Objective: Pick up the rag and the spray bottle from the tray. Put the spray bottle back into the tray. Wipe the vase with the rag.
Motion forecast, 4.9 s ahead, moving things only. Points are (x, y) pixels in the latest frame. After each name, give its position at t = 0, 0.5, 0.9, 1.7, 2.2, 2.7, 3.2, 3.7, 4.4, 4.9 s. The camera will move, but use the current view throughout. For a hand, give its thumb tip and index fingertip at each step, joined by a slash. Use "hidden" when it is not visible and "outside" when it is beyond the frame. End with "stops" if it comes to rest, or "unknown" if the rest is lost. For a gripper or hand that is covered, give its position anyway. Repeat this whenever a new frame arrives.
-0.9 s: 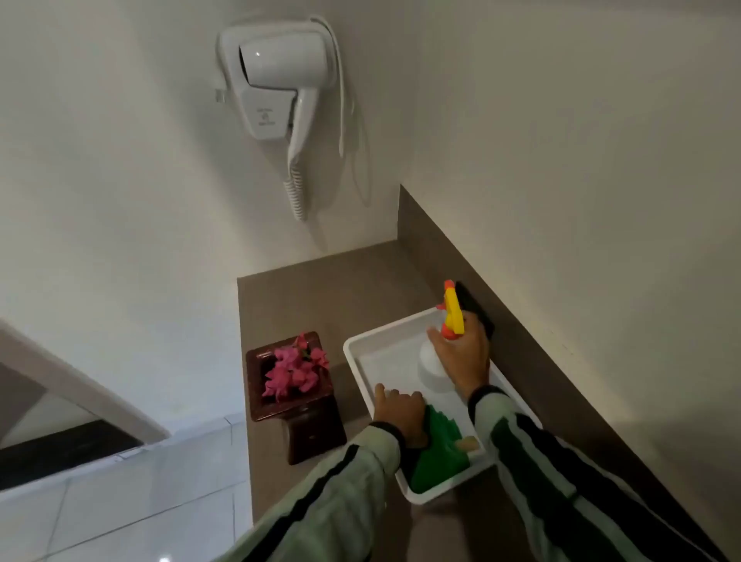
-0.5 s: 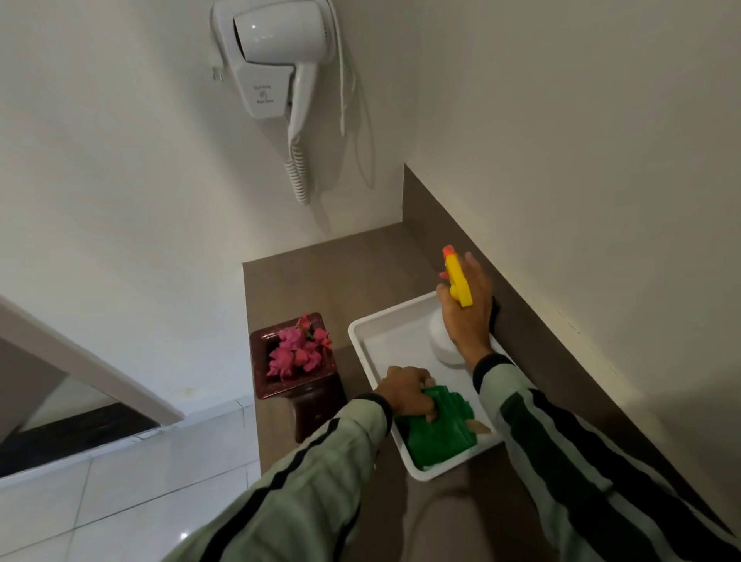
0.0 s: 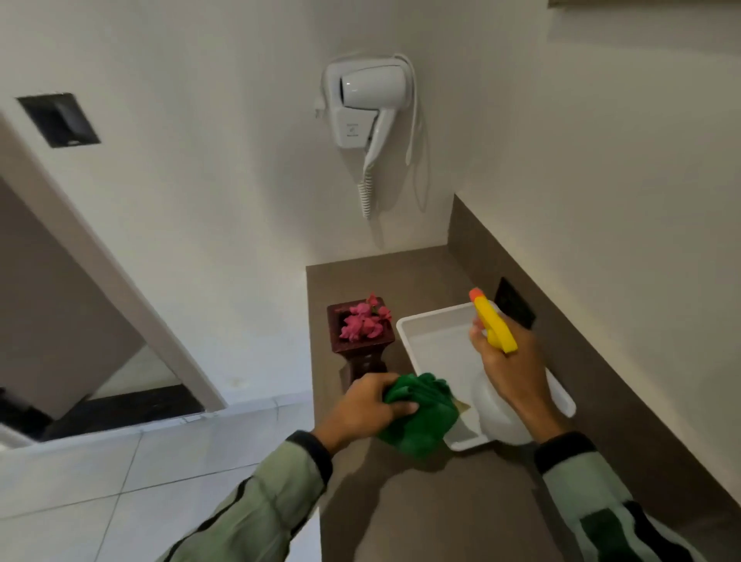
green rag: (419, 414) (303, 452) (328, 434) (355, 447) (411, 401) (367, 391) (365, 400) (375, 367) (385, 349) (334, 389)
white spray bottle with yellow nozzle: (499, 380) (440, 500) (478, 410) (502, 342) stops
left hand: (414, 406)/(414, 395) (297, 440)/(297, 427) (324, 412)/(322, 411) (350, 429)/(354, 422) (350, 346)/(336, 297) (356, 344)/(347, 298) (355, 345)/(346, 298) (356, 344)/(349, 298) (352, 337)/(347, 298) (352, 336)/(348, 298)
right hand: (474, 328)/(471, 331) (395, 425)/(420, 454) (464, 351)/(468, 365) (389, 438)/(409, 363) (404, 419)/(429, 387) (351, 417)/(385, 383) (367, 425)/(388, 390) (351, 388)/(390, 364) (365, 368)/(409, 345) (321, 410)/(354, 380)

